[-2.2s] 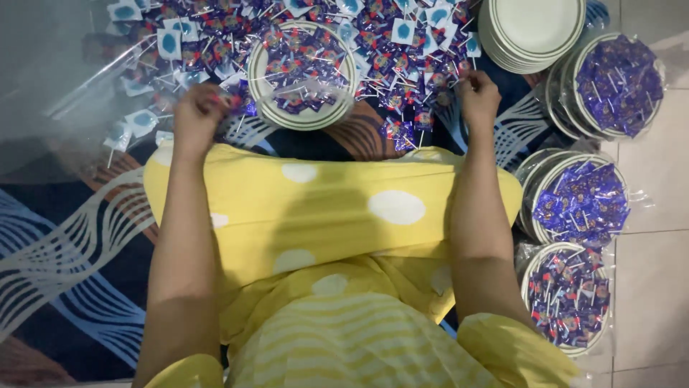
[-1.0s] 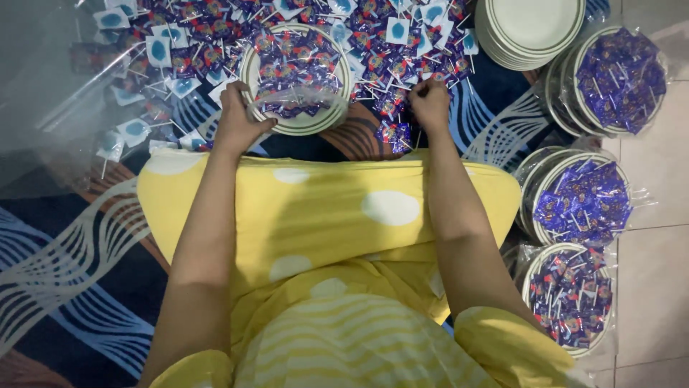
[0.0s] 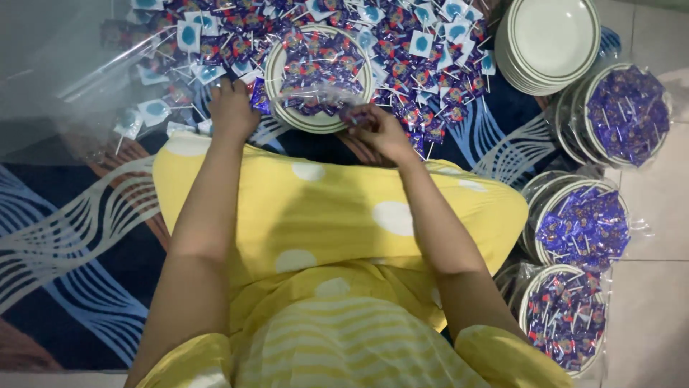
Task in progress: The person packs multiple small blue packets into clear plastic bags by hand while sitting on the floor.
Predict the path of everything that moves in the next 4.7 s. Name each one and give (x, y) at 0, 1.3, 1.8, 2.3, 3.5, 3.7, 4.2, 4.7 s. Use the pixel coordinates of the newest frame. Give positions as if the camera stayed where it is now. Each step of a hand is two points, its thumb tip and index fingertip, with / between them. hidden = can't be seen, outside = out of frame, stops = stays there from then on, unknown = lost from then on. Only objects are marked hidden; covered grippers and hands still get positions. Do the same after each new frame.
purple wrapped lollipop: (354, 116) (325, 103) hidden hidden hidden hidden hidden hidden
purple wrapped lollipop: hidden hidden hidden (471, 100) (394, 121) (342, 143) (351, 125) (342, 105)
left hand: (256, 109)/(240, 87) (236, 70)/(242, 49) (255, 72)/(255, 62) (303, 119)/(307, 117) (258, 88)/(254, 89) (256, 88)/(254, 87) (254, 92)/(252, 90) (249, 90)/(242, 89)
right hand: (344, 134)/(345, 113) (325, 131)/(321, 113) (484, 83)/(481, 75) (477, 101)/(478, 95) (414, 121)/(405, 104) (348, 133)/(346, 126) (354, 120)/(358, 113) (340, 132)/(335, 116)

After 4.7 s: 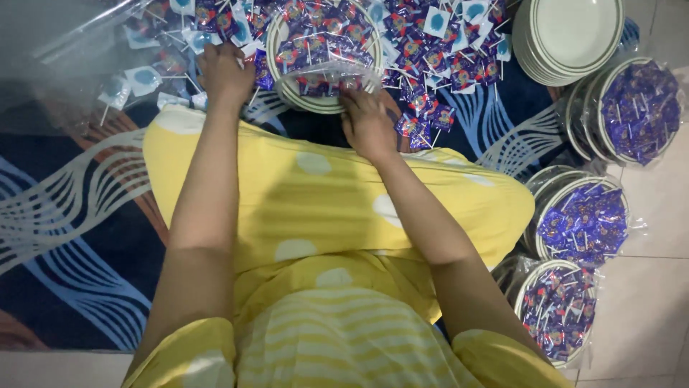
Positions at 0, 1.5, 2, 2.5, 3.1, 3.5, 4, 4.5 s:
purple wrapped lollipop: hidden (227, 8) (245, 41) (290, 95) hidden hidden hidden hidden
purple and white lollipop: hidden hidden (457, 81) (452, 86) (350, 105) (343, 92) (351, 93) (351, 93)
left hand: (247, 62)/(241, 60) (236, 25)/(236, 10) (229, 37)/(233, 37) (285, 91)/(281, 89) (291, 76)/(287, 57) (296, 84)/(281, 54) (306, 86)/(299, 61) (239, 80)/(219, 56)
right hand: (344, 115)/(340, 97) (443, 87)/(449, 60) (466, 82)/(463, 87) (463, 84)/(461, 83) (344, 115)/(344, 101) (351, 117)/(337, 96) (373, 93)/(374, 99) (432, 97)/(441, 81)

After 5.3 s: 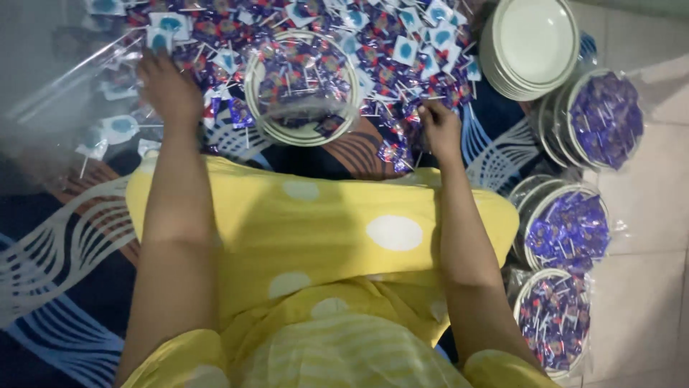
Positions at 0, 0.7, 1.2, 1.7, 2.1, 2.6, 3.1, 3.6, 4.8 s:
purple wrapped lollipop: (413, 125) (324, 129) hidden hidden hidden hidden hidden hidden hidden
purple wrapped lollipop: hidden (197, 62) (263, 117) (297, 127) (302, 134) (295, 128) hidden hidden hidden
purple wrapped lollipop: hidden hidden hidden hidden hidden (418, 102) (418, 109) (328, 124) hidden
left hand: (181, 73)/(160, 48) (195, 78)/(197, 65) (252, 124)/(254, 111) (290, 133)/(278, 135) (295, 124)/(279, 138) (291, 150)/(300, 137) (290, 132)/(285, 132) (201, 109)/(201, 116) (231, 74)/(225, 72)
right hand: (421, 109)/(420, 106) (327, 141)/(325, 128) (352, 141)/(354, 123) (454, 115)/(454, 100) (437, 116)/(430, 107) (416, 110)/(422, 101) (430, 107)/(427, 103) (333, 147)/(335, 117) (453, 100)/(448, 92)

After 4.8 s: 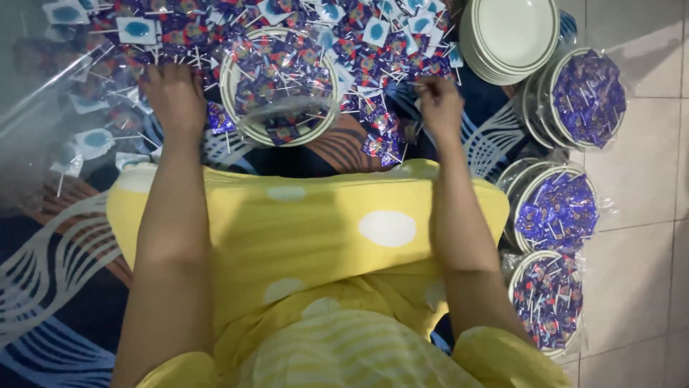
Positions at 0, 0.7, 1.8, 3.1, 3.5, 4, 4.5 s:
purple wrapped lollipop: (172, 60) (255, 99) hidden hidden hidden hidden hidden
purple wrapped lollipop: (426, 78) (429, 97) (304, 129) hidden hidden hidden hidden
purple wrapped lollipop: hidden hidden hidden (153, 50) (241, 130) (285, 138) (281, 128)
left hand: (195, 77)/(188, 75) (243, 101)/(247, 100) (174, 90)/(164, 84) (148, 71)/(157, 43) (250, 131)/(259, 118) (286, 160)/(293, 156) (261, 143)/(263, 133)
right hand: (425, 89)/(419, 82) (425, 102)/(432, 93) (305, 145)/(298, 126) (403, 80)/(395, 67) (404, 97)/(411, 84) (398, 106)/(401, 97) (378, 116)/(386, 104)

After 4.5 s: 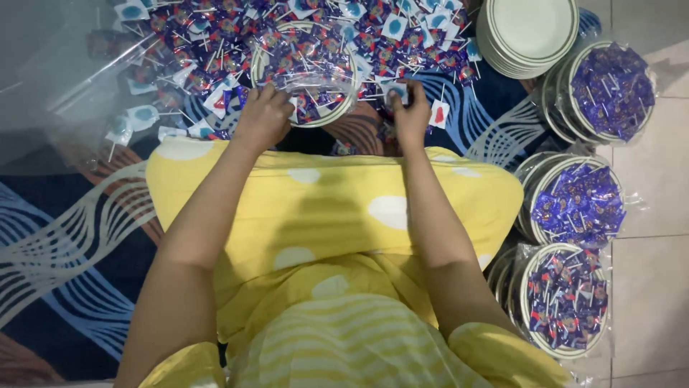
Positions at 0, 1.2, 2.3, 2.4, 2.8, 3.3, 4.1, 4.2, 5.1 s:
white and blue lollipop: (396, 95) (286, 84) (283, 82) (283, 82) (283, 82) hidden hidden hidden hidden
left hand: (285, 120)/(288, 111) (280, 114)/(280, 90) (273, 110)/(264, 95) (281, 115)/(267, 96) (272, 108)/(267, 99) (266, 104)/(265, 99) (277, 108)/(268, 97) (279, 109)/(270, 96) (220, 77)/(226, 63)
right hand: (393, 94)/(401, 82) (316, 116)/(321, 86) (318, 108)/(310, 101) (309, 106)/(307, 98) (309, 93)/(313, 88) (292, 106)/(284, 79) (296, 115)/(301, 104) (308, 111)/(311, 105) (378, 89)/(366, 85)

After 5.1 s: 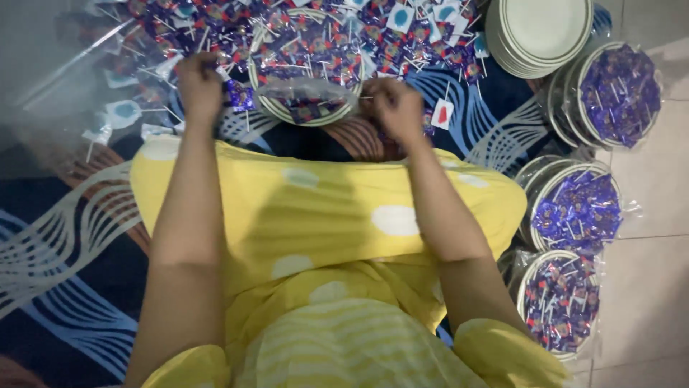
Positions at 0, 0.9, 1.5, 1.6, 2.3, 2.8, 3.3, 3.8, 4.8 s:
purple wrapped lollipop: hidden (386, 102) (335, 135) (333, 114) (325, 105) hidden hidden hidden hidden
white and blue lollipop: hidden hidden hidden hidden (204, 73) (181, 78) (181, 78) (181, 78) hidden
purple wrapped lollipop: hidden hidden hidden hidden hidden (273, 122) (305, 109) hidden hidden
left hand: (207, 73)/(214, 57) (185, 100)/(159, 74) (201, 99)/(181, 63) (194, 99)/(186, 62) (210, 82)/(200, 63) (276, 126)/(278, 119) (189, 86)/(193, 69) (170, 91)/(174, 67) (233, 92)/(235, 75)
right hand: (380, 94)/(367, 88) (393, 97)/(395, 93) (350, 140)/(338, 125) (347, 125)/(344, 119) (335, 116)/(325, 110) (286, 147)/(284, 124) (317, 111)/(305, 101) (345, 111)/(334, 103) (402, 94)/(401, 81)

